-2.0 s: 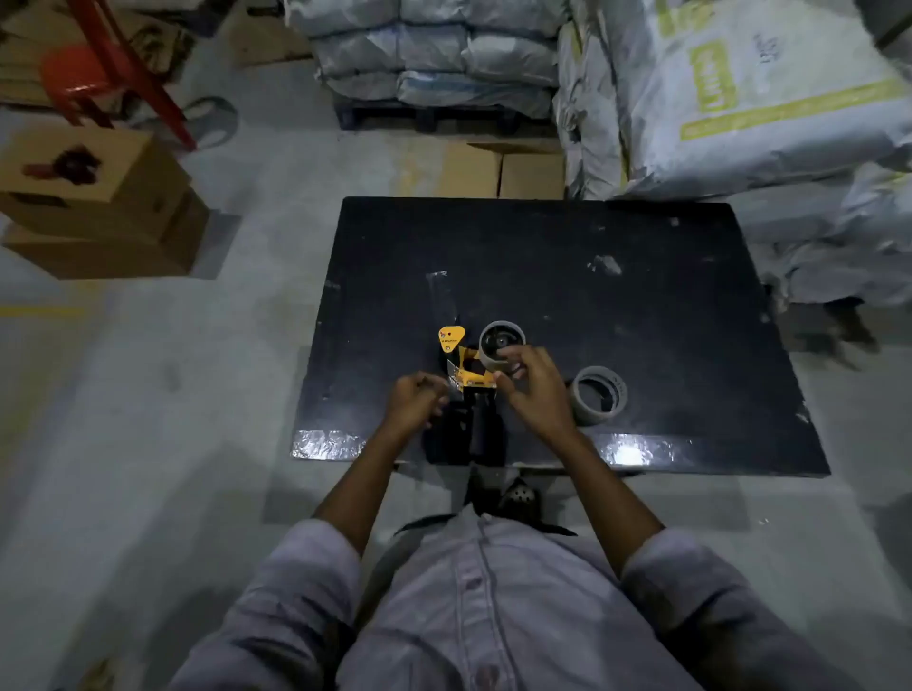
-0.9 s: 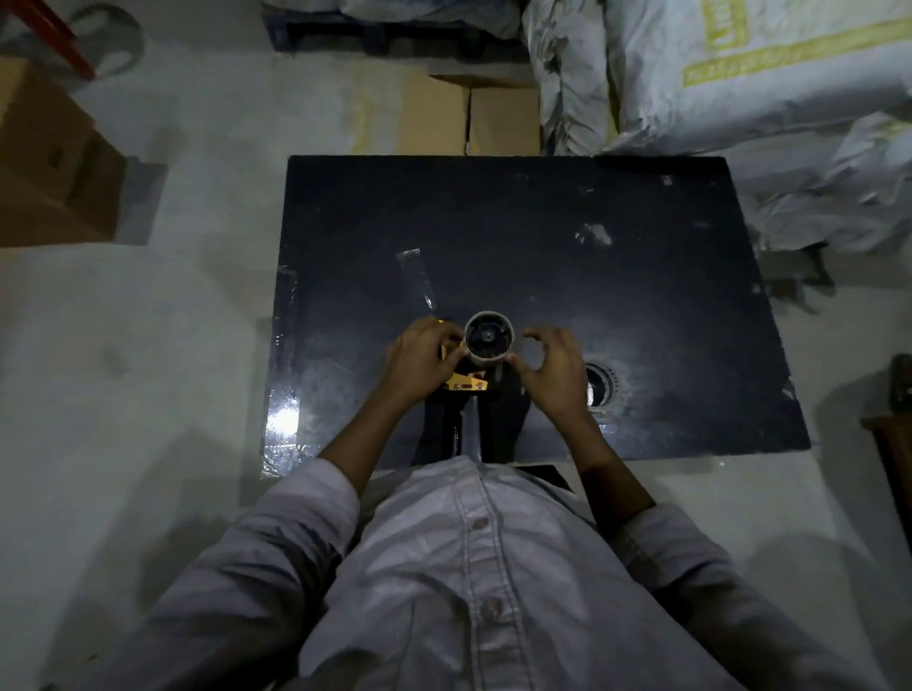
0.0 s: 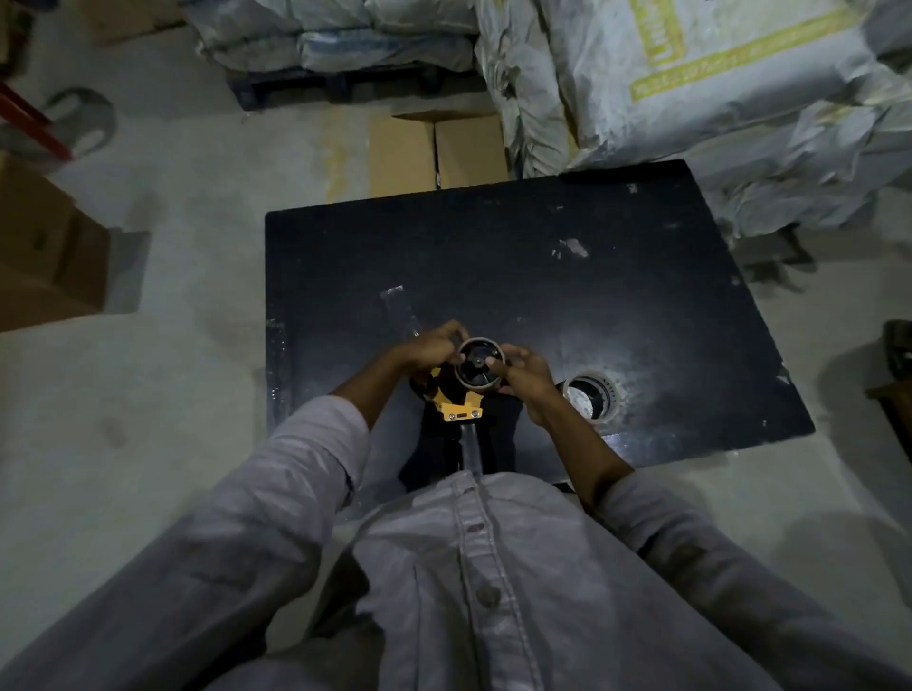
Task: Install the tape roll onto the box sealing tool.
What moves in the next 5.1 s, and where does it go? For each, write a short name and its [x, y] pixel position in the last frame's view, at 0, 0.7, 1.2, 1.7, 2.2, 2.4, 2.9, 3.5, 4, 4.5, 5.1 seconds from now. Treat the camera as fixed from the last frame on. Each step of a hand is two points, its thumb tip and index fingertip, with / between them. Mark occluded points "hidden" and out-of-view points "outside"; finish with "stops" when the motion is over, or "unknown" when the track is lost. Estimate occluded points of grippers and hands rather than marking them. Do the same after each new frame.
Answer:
left hand: [452, 355]/[460, 342] [462, 353]/[458, 341] [471, 354]/[458, 344] [480, 353]/[458, 344] [481, 353]/[461, 347] [473, 340]/[460, 361] [464, 355]/[466, 346] [470, 360]/[469, 354] [471, 362]/[465, 351] [481, 361]/[463, 354] [483, 360]/[464, 356]
right hand: [493, 360]/[504, 350] [493, 359]/[501, 354] [488, 343]/[499, 351] [484, 344]/[503, 351] [486, 346]/[502, 350] [487, 340]/[492, 342] [499, 357]/[508, 349] [500, 360]/[511, 351] [496, 369]/[507, 346] [486, 359]/[503, 345] [480, 360]/[498, 346]

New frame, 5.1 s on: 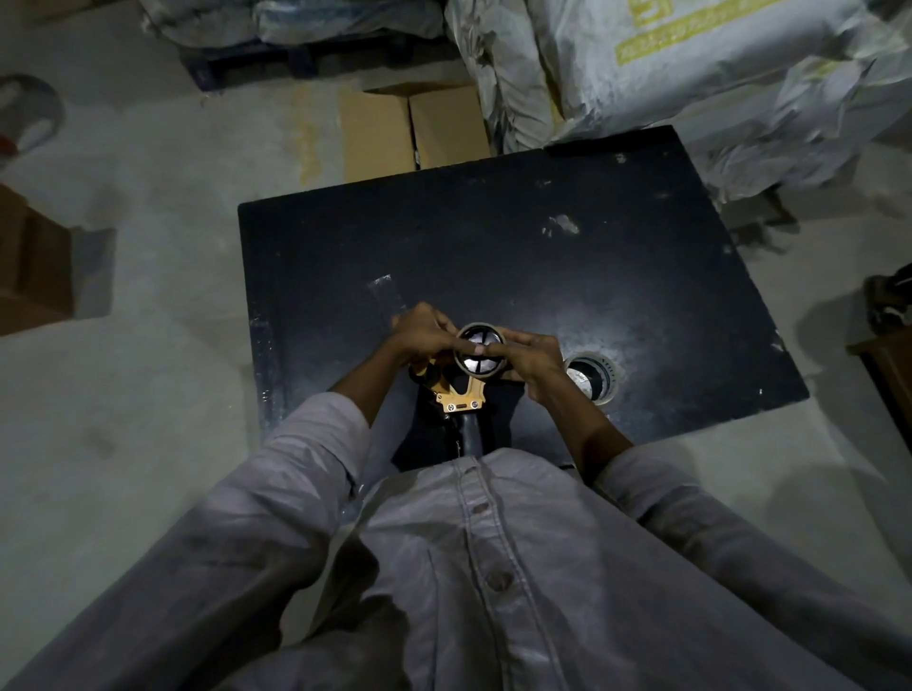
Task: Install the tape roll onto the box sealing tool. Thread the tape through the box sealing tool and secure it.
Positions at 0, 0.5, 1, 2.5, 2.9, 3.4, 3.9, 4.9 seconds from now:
empty tape core: [480, 350] [482, 347] [482, 348] [532, 295] [593, 306] [585, 317] stops
roll of clear packing tape: [590, 378] [590, 378] [590, 378] [590, 378] [590, 378] [594, 380] [536, 318] [518, 296]
left hand: [480, 348]/[459, 345] [470, 341]/[463, 339] [472, 340]/[461, 340] [508, 265]/[506, 284] [569, 290]/[571, 299] [527, 317]/[531, 333] [481, 309]/[483, 291] [480, 325]/[476, 279]
right hand: [477, 348]/[493, 332] [484, 346]/[497, 330] [484, 345]/[498, 329] [520, 327]/[550, 264] [580, 326]/[617, 290] [567, 410]/[593, 333] [536, 326]/[522, 311] [543, 278]/[518, 292]

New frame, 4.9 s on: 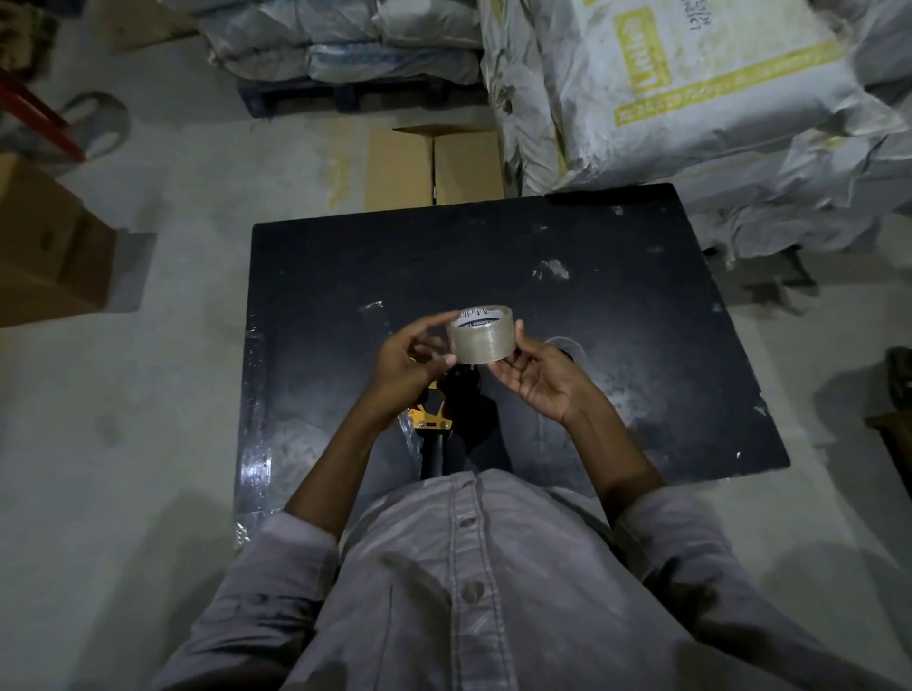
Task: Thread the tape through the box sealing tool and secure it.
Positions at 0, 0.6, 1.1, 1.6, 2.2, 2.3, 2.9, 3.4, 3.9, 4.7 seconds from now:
roll of clear packing tape: [480, 335] [459, 341] [451, 348] [460, 355] [463, 355] [460, 364] [456, 368] [454, 371] [456, 370] [461, 373]
left hand: [448, 358]/[450, 314] [445, 364]/[442, 358] [453, 343]/[435, 343] [465, 346]/[460, 358] [447, 344]/[446, 354] [441, 349]/[439, 366] [440, 352]/[431, 376] [440, 361]/[433, 377] [457, 388]/[430, 370] [465, 391]/[441, 364]
right hand: [515, 319]/[494, 330] [459, 365]/[466, 341] [493, 356]/[484, 341] [481, 346]/[488, 360] [484, 346]/[485, 357] [486, 353]/[489, 366] [477, 367]/[481, 369] [481, 370]/[476, 373] [464, 379]/[470, 356] [470, 372]/[474, 358]

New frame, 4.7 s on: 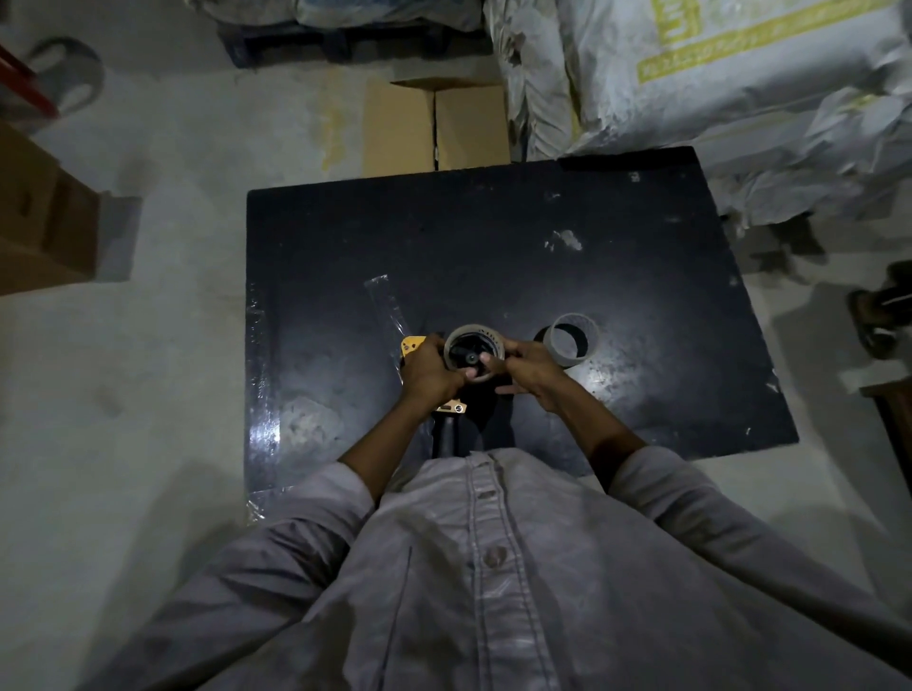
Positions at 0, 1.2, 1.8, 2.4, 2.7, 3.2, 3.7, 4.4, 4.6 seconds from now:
yellow and black tape dispenser: [447, 400] [439, 400] [435, 395] [431, 392] [433, 392] [435, 390] [429, 393] stops
roll of clear packing tape: [473, 352] [461, 352] [464, 355] [450, 345] [452, 346] [451, 345] stops
left hand: [477, 369]/[451, 341] [465, 376]/[440, 352] [451, 371]/[436, 343] [426, 331]/[430, 332] [433, 335]/[433, 333] [432, 333]/[436, 328] [425, 340]/[428, 331] [421, 337]/[428, 342] [421, 328]/[425, 329]
right hand: [482, 350]/[485, 335] [479, 351]/[475, 333] [478, 331]/[470, 330] [464, 316]/[463, 334] [469, 318]/[466, 328] [470, 317]/[467, 325] [458, 310]/[456, 329] [456, 307]/[466, 341] [454, 309]/[464, 343]

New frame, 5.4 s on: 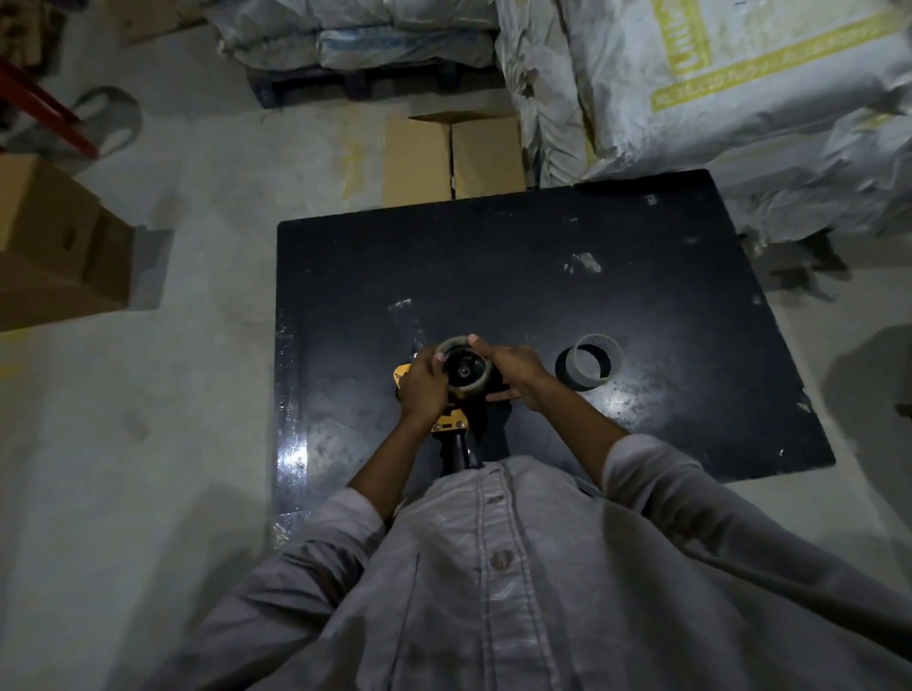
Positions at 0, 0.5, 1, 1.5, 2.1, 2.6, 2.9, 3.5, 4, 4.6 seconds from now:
left hand: [438, 347]/[445, 344] [455, 363]/[450, 354] [476, 387]/[455, 356] [470, 386]/[451, 356] [468, 390]/[448, 357] [469, 388]/[451, 356] [431, 376]/[427, 358] [428, 377]/[400, 347] [427, 376]/[399, 344] [418, 321]/[397, 334]
right hand: [472, 331]/[476, 351] [476, 344]/[475, 352] [492, 367]/[487, 355] [483, 363]/[482, 353] [485, 372]/[486, 358] [484, 369]/[479, 354] [435, 356]/[476, 306] [413, 368]/[477, 295] [414, 367]/[471, 300] [507, 315]/[498, 337]

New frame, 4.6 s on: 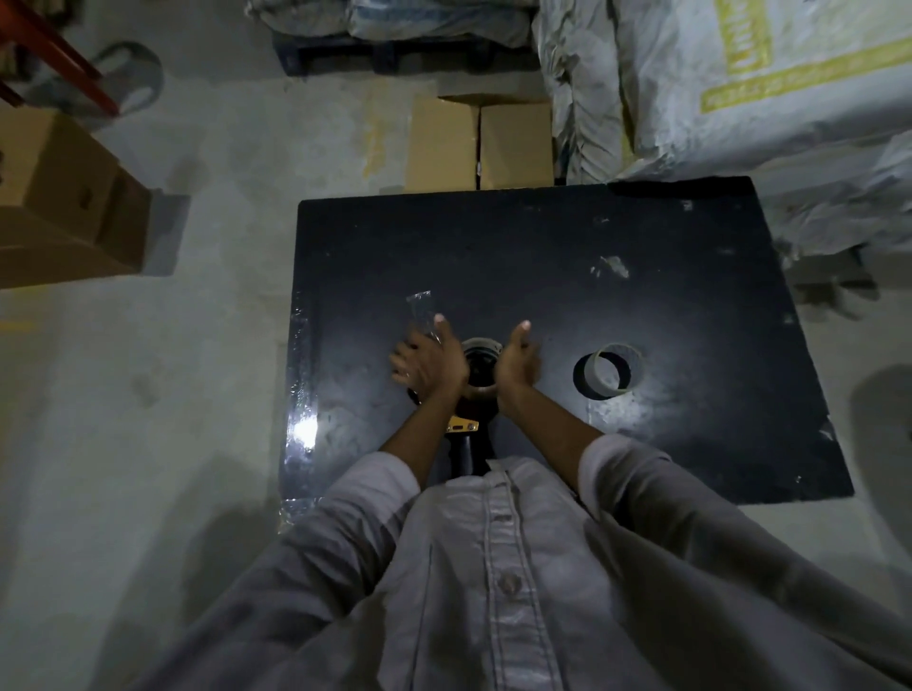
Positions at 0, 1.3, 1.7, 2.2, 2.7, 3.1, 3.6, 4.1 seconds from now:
roll of clear packing tape: [480, 366] [477, 366] [480, 367] [497, 346] [487, 373] stops
left hand: [438, 316]/[415, 326] [451, 373]/[444, 340] [465, 388]/[456, 364] [484, 400]/[464, 373] [472, 362]/[462, 367] [462, 354]/[457, 356] [465, 353]/[456, 358] [463, 357]/[461, 370]
right hand: [530, 318]/[518, 338] [453, 395]/[488, 350] [465, 396]/[491, 352] [488, 370]/[503, 339] [482, 408]/[497, 347] [475, 404]/[488, 342] stops

